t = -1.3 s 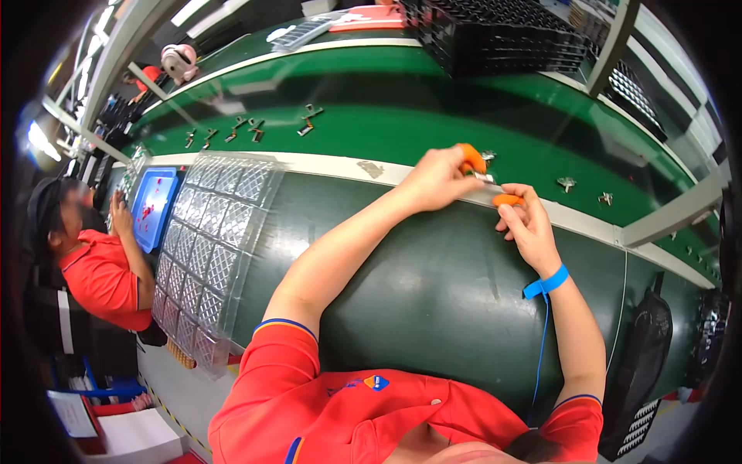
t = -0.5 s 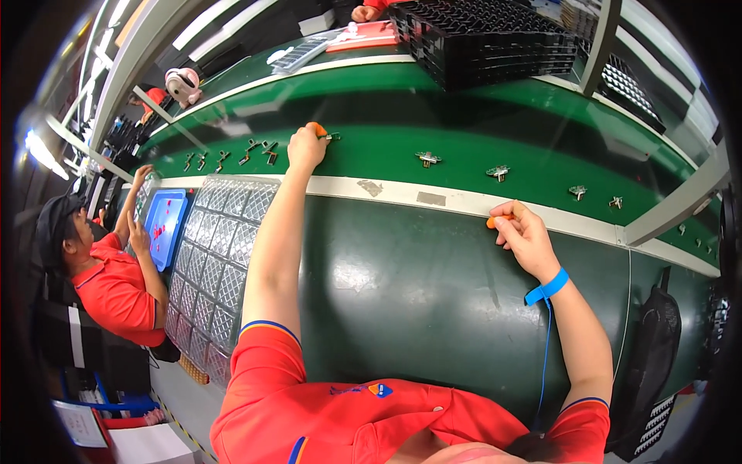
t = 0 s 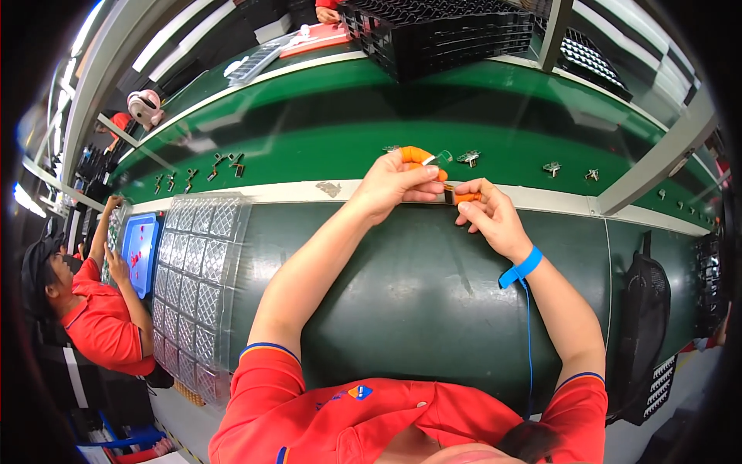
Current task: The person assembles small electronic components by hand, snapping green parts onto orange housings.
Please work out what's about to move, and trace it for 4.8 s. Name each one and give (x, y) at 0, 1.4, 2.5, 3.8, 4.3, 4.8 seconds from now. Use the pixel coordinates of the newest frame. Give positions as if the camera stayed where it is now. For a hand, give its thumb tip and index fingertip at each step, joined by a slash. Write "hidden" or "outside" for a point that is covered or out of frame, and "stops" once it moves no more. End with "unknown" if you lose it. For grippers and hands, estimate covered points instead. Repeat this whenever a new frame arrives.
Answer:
small green circuit board with flex cable: (443, 166) (438, 201) (480, 167) stops
small green circuit board with flex cable: (236, 164) (236, 164) hidden (430, 172) (427, 189) (423, 207)
left hand: (433, 167)/(431, 163) (448, 204)/(444, 200) (289, 138)/(283, 128) (435, 174)/(438, 168) (426, 189)/(433, 180) (434, 204)/(442, 200)

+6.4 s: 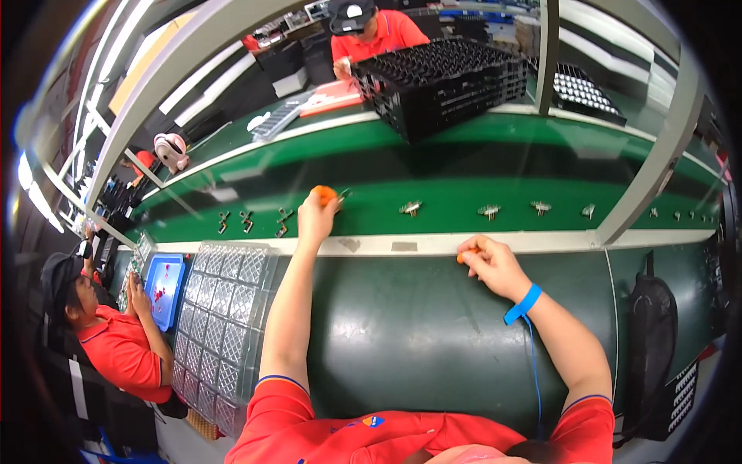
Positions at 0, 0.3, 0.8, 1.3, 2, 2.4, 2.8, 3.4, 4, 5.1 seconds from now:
small green circuit board with flex cable: (341, 197) (452, 206) (437, 226) (432, 245) (438, 247) (463, 217) stops
small green circuit board with flex cable: (283, 222) (283, 222) (283, 222) (283, 222) (283, 222) (283, 222) (332, 210) (437, 227) (430, 250) (412, 212)
left hand: (337, 199)/(334, 197) (438, 211)/(439, 208) (443, 225)/(450, 222) (453, 244)/(458, 241) (459, 255)/(455, 242) (377, 209)/(375, 193) (327, 211)/(321, 202) (446, 226)/(451, 223) (445, 246)/(449, 244) (424, 216)/(417, 205)
right hand: (466, 256)/(462, 253) (475, 243)/(471, 231) (473, 250)/(475, 243) (473, 252)/(472, 246) (468, 256)/(469, 247) (468, 252)/(464, 244) (467, 253)/(462, 251) (469, 251)/(466, 243) (468, 254)/(469, 250) (466, 250)/(467, 237)

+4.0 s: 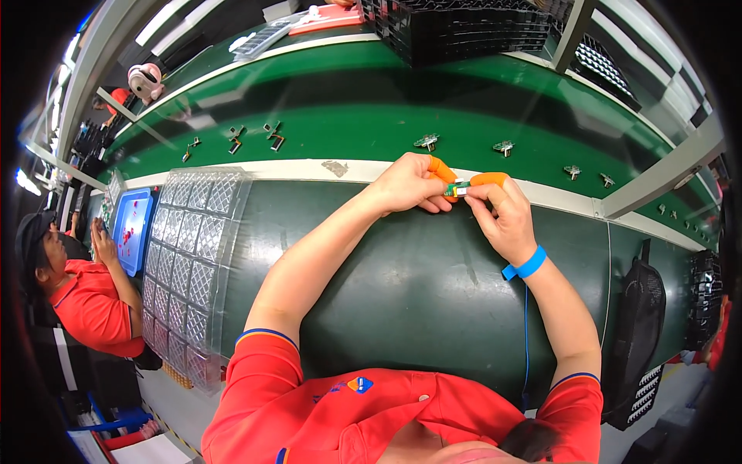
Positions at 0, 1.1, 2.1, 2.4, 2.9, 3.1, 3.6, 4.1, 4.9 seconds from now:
small green circuit board with flex cable: (458, 189) (421, 138) (472, 148) (490, 152) stops
small green circuit board with flex cable: (274, 136) (274, 136) (442, 141) (476, 156) (453, 189) (455, 190) (466, 189) (439, 153) (421, 139)
small green circuit board with flex cable: (235, 139) (235, 139) (235, 139) (235, 139) (235, 139) (235, 139) (235, 139) (235, 139) (324, 120)
left hand: (446, 185)/(451, 184) (423, 148)/(416, 135) (426, 142)/(428, 134) (454, 157)/(461, 151) (452, 182)/(459, 182) (455, 186)/(461, 185) (463, 195)/(460, 186) (443, 160)/(437, 148) (319, 124)/(311, 120)
right hand: (474, 197)/(477, 193) (471, 193)/(471, 178) (473, 194)/(468, 186) (475, 194)/(476, 184) (474, 196)/(477, 190) (475, 196)/(477, 191) (470, 199)/(475, 183) (474, 192)/(473, 177) (473, 196)/(467, 191)

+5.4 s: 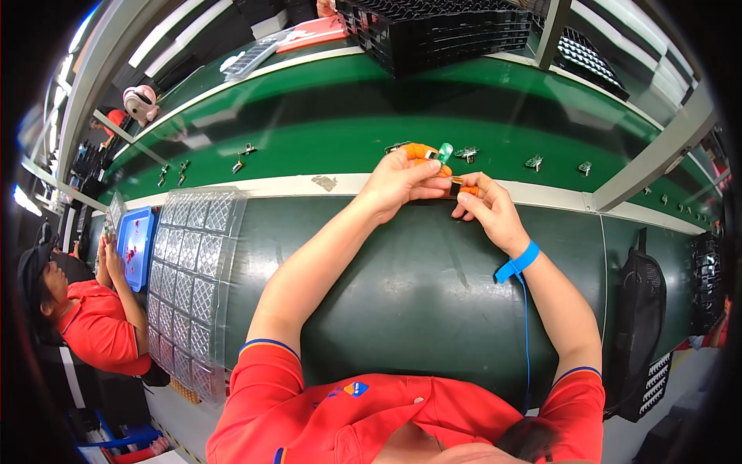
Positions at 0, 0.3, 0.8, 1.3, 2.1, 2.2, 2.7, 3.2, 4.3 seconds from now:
small green circuit board with flex cable: (444, 158) (436, 168) (434, 200) (438, 204) (442, 203) (446, 196) (397, 156) stops
small green circuit board with flex cable: (242, 158) (242, 158) (242, 158) (242, 158) (242, 158) (242, 158) (242, 158) (299, 141) (424, 188)
left hand: (437, 163)/(438, 158) (431, 172)/(436, 163) (437, 199)/(443, 195) (436, 202)/(448, 202) (447, 214)/(442, 199) (445, 203)/(442, 188) (379, 153)/(384, 140) (297, 141)/(293, 136) (427, 181)/(432, 178)
right hand: (462, 195)/(456, 186) (458, 199)/(460, 190) (456, 208)/(458, 200) (457, 211)/(458, 205) (456, 209)/(457, 199) (455, 202)/(455, 195) (455, 202)/(450, 198) (455, 202)/(449, 198) (456, 204)/(459, 197)

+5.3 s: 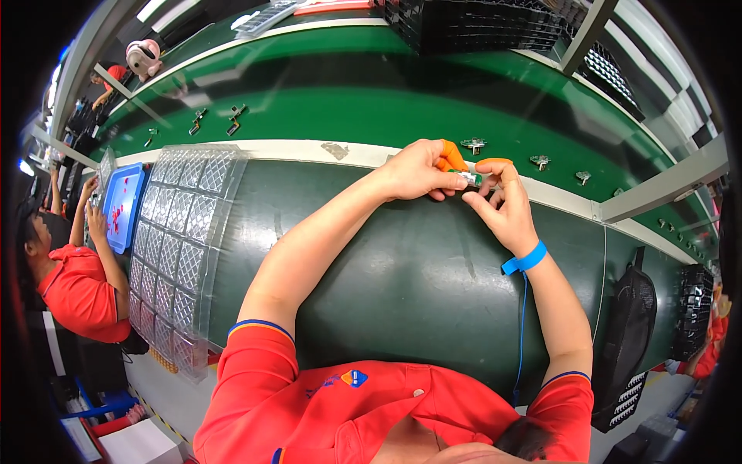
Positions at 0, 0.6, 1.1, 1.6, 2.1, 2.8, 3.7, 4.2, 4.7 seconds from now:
small green circuit board with flex cable: (470, 179) (429, 124) (607, 190) stops
small green circuit board with flex cable: (235, 119) (235, 119) (235, 119) (270, 95) (485, 139) (463, 158) (476, 178) (466, 156) (463, 129)
left hand: (466, 182)/(460, 174) (427, 132)/(424, 120) (291, 93)/(283, 89) (274, 100)/(264, 94) (457, 143)/(463, 137) (447, 159)/(453, 152) (468, 185)/(462, 177) (452, 161)/(450, 146) (344, 105)/(339, 86)
right hand: (474, 189)/(481, 174) (479, 180)/(475, 165) (476, 183)/(469, 178) (476, 183)/(468, 180) (481, 184)/(474, 175) (475, 187)/(479, 181) (475, 189)/(481, 173) (476, 181)/(476, 174) (475, 188)/(469, 185)

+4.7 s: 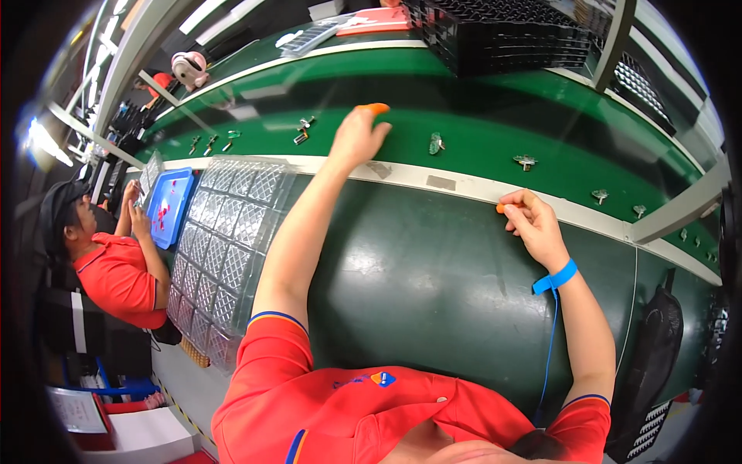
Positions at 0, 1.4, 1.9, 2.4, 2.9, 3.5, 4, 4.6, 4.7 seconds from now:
small green circuit board with flex cable: (304, 130) (459, 140) (494, 171) (495, 201) (500, 203) (484, 165) (465, 158) (443, 150) (443, 150)
left hand: (386, 126)/(381, 108) (454, 150)/(454, 142) (483, 174)/(485, 167) (489, 201)/(493, 200) (496, 208)/(492, 200) (482, 172)/(477, 156) (465, 156)/(462, 149) (482, 207)/(480, 206) (478, 206)/(476, 206)
right hand: (508, 208)/(504, 205) (511, 203)/(506, 196) (512, 204)/(513, 198) (510, 211)/(512, 205) (508, 211)/(514, 194) (513, 202)/(514, 187) (499, 212)/(496, 207) (493, 208)/(489, 204) (488, 209)/(485, 203)

